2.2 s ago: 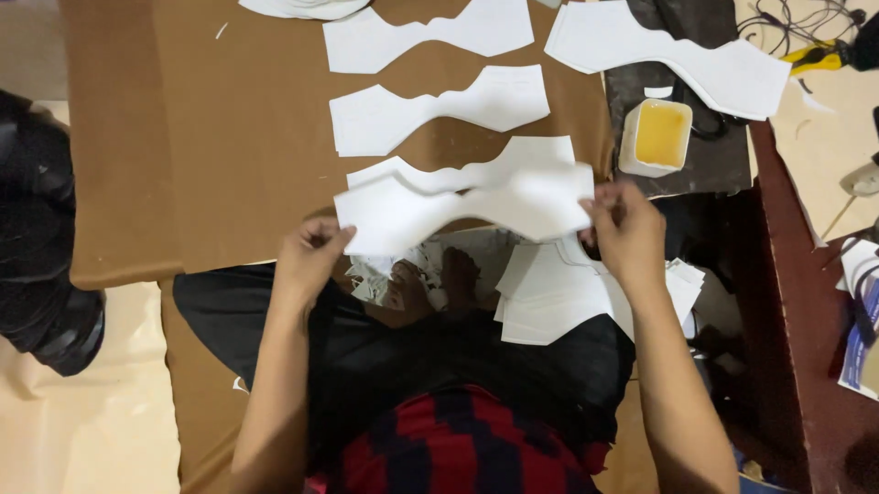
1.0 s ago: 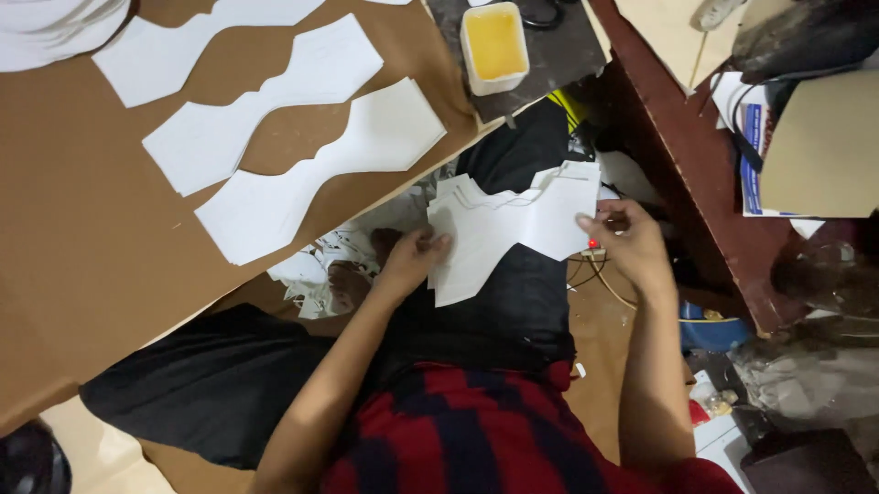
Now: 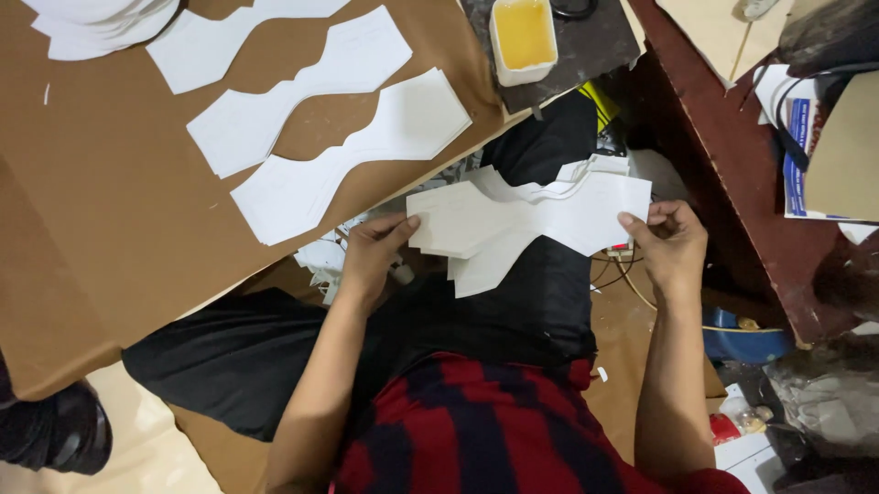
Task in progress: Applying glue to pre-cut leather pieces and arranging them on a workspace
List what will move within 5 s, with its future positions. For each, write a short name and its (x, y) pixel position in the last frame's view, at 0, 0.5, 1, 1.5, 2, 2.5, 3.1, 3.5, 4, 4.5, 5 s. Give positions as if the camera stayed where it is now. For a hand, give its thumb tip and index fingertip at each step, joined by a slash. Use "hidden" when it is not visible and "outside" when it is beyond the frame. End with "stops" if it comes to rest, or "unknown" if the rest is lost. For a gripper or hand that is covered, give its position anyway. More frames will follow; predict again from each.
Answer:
white bow-shaped leather piece: (532, 217) (531, 223) (387, 175) (348, 154) stops
white bow-shaped leather piece: hidden hidden (513, 226) (513, 226) (513, 226) (530, 222) (524, 214) (524, 219) (521, 232) (526, 246) (485, 207)
left hand: (419, 220)/(413, 217) (409, 242)/(413, 235) (264, 230)/(257, 227) (252, 210)/(244, 211) (317, 235)/(309, 225) (462, 223)/(444, 221) (421, 219)/(411, 219) (416, 232)/(409, 227) (401, 256)/(400, 255) (419, 264)/(419, 260) (352, 239)/(357, 234)
right hand: (625, 216)/(647, 210) (642, 218)/(653, 215) (504, 136)/(516, 126) (435, 109)/(445, 104) (499, 127)/(505, 117) (620, 217)/(616, 211) (607, 220)/(626, 220) (608, 221)/(632, 218) (634, 222)/(649, 224) (637, 229)/(652, 219) (610, 190)/(613, 176)

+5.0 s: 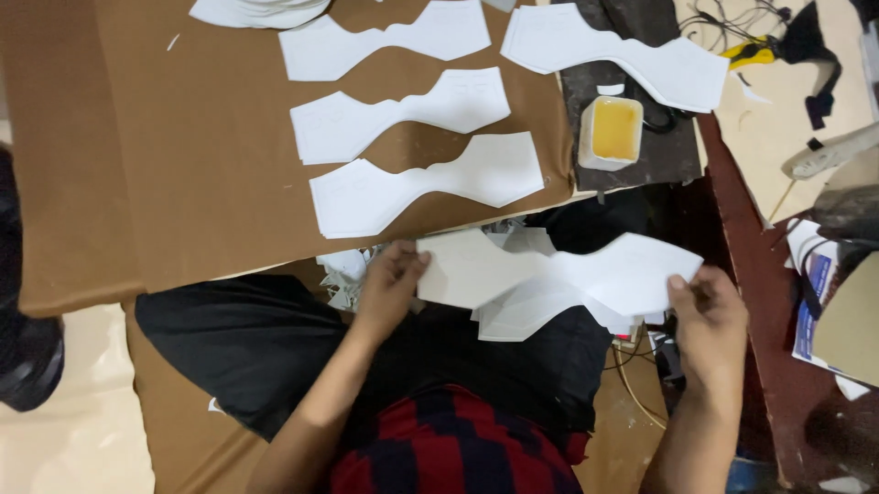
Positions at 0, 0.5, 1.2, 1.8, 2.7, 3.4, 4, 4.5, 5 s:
white bow-shaped leather piece: (558, 266) (429, 182) (424, 180) (429, 182) (419, 190) (418, 194) (422, 188) stops
left hand: (424, 259)/(425, 255) (330, 202)/(319, 202) (329, 204)/(314, 195) (321, 201)/(319, 205) (318, 200)/(316, 207) (306, 213)/(306, 208) (303, 206)/(303, 206) (302, 206)/(300, 208) (318, 204)/(311, 208)
right hand: (675, 284)/(679, 273) (532, 162)/(542, 154) (519, 171)/(535, 152) (538, 153)/(542, 151) (515, 168)/(537, 153) (532, 171)/(537, 159) (538, 168)/(545, 158) (531, 162)/(543, 156) (521, 163)/(530, 154)

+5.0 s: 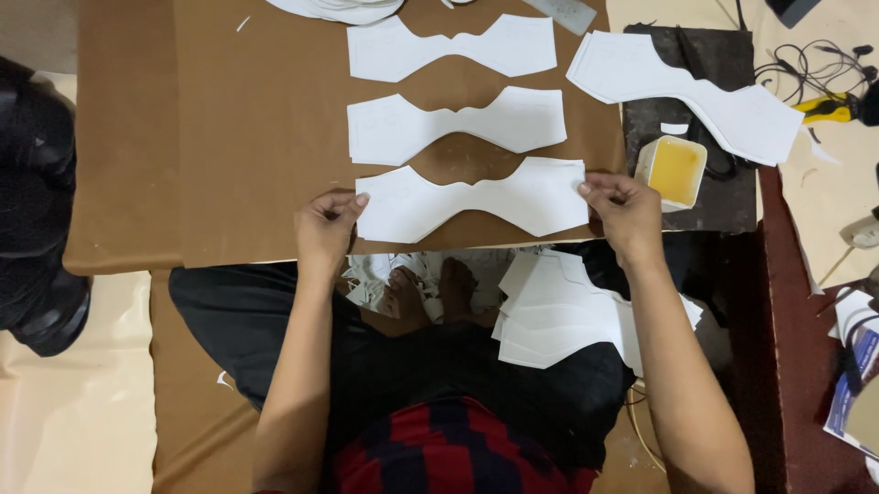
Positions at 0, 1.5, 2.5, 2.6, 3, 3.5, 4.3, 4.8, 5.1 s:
left hand: (367, 199)/(359, 201) (359, 198)/(358, 200) (360, 201)/(354, 199) (363, 200)/(355, 200) (364, 204)/(356, 198) (456, 220)/(460, 180) (525, 326)/(522, 318) (523, 283)/(522, 279) (528, 273)/(517, 271)
right hand: (579, 188)/(588, 181) (596, 188)/(601, 183) (577, 197)/(588, 184) (579, 196)/(590, 184) (579, 197)/(592, 185) (490, 216)/(481, 183) (697, 297)/(709, 289) (676, 327)/(683, 317) (665, 330)/(690, 311)

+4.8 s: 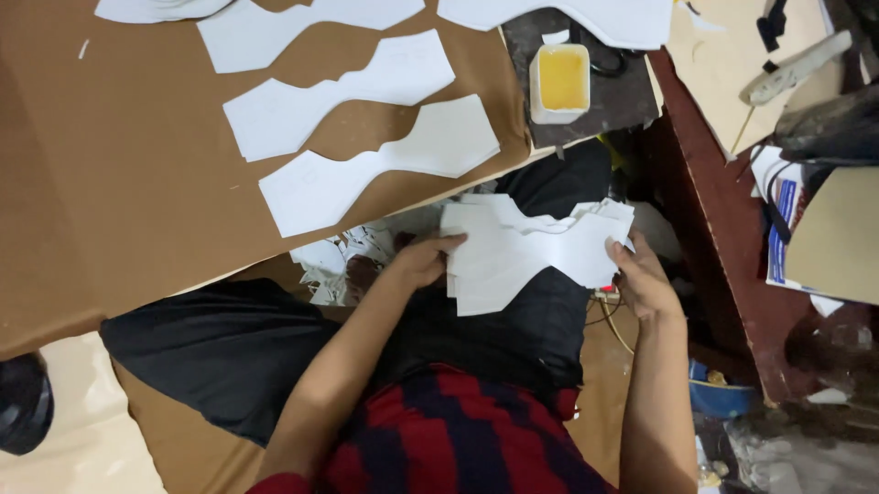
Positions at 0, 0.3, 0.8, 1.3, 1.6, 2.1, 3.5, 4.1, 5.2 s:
white bow-shaped leather piece: (544, 251) (545, 242) (551, 286) (561, 281) (547, 278) (502, 253) (379, 152) stops
white bow-shaped leather piece: hidden hidden hidden hidden hidden (542, 283) (542, 283) (542, 261) (556, 235)
left hand: (466, 236)/(467, 232) (464, 225)/(458, 226) (473, 269)/(455, 264) (456, 270)/(446, 271) (451, 285)/(441, 285) (378, 273)/(386, 270) (476, 273)/(461, 249) (448, 255)/(448, 227) (419, 238)/(429, 234)
right hand: (612, 237)/(622, 225) (605, 242)/(627, 217) (609, 282)/(649, 265) (644, 277)/(669, 288) (651, 286)/(660, 286) (630, 258)/(641, 231) (619, 255)/(630, 259) (630, 268)/(644, 270) (701, 241)/(707, 238)

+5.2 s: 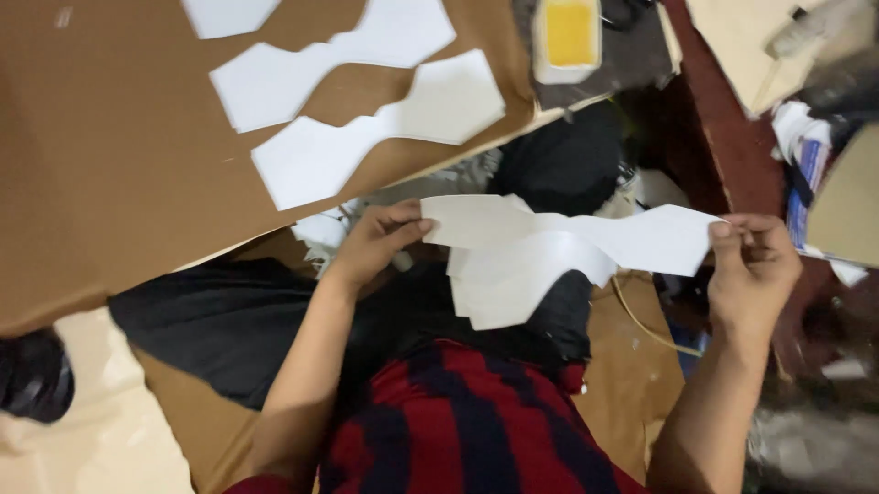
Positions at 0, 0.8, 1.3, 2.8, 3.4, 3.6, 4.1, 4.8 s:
white bow-shaped leather piece: (570, 225) (433, 191) outside hidden hidden hidden hidden hidden
white bow-shaped leather piece: hidden (551, 280) (551, 280) (551, 269) (557, 278) (563, 248) (616, 33) outside
left hand: (426, 231)/(435, 227) (318, 243)/(315, 231) outside (455, 233)/(444, 232) (429, 250)/(434, 248) (431, 222)/(430, 231) (466, 12)/(459, 9) outside
right hand: (723, 229)/(730, 226) (562, 136)/(571, 130) outside (631, 271)/(647, 261) (672, 274)/(674, 276) (691, 250)/(696, 250) (755, 67)/(757, 58) (748, 78)/(778, 59)

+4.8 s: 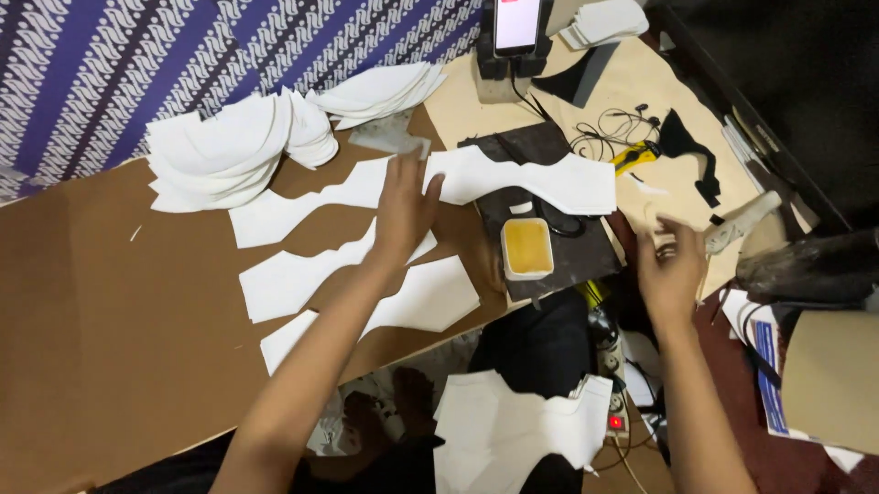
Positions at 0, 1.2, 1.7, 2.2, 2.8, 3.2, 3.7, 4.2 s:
white bow-shaped leather piece: (529, 434) (520, 410) (518, 415) (501, 349) (511, 156) (506, 177) (497, 171) hidden
left hand: (442, 175)/(421, 149) (410, 392)/(414, 383) (391, 382)/(395, 375) (376, 340)/(379, 335) (417, 147)/(411, 145) (430, 168)/(415, 145) (464, 425)/(455, 388) (444, 393)/(426, 375)
right hand: (645, 234)/(664, 219) (622, 408)/(622, 405) (639, 425)/(641, 420) (628, 349)/(636, 358) (604, 156)/(620, 159) (600, 184)/(626, 160) (572, 407)/(590, 379) (573, 400)/(588, 391)

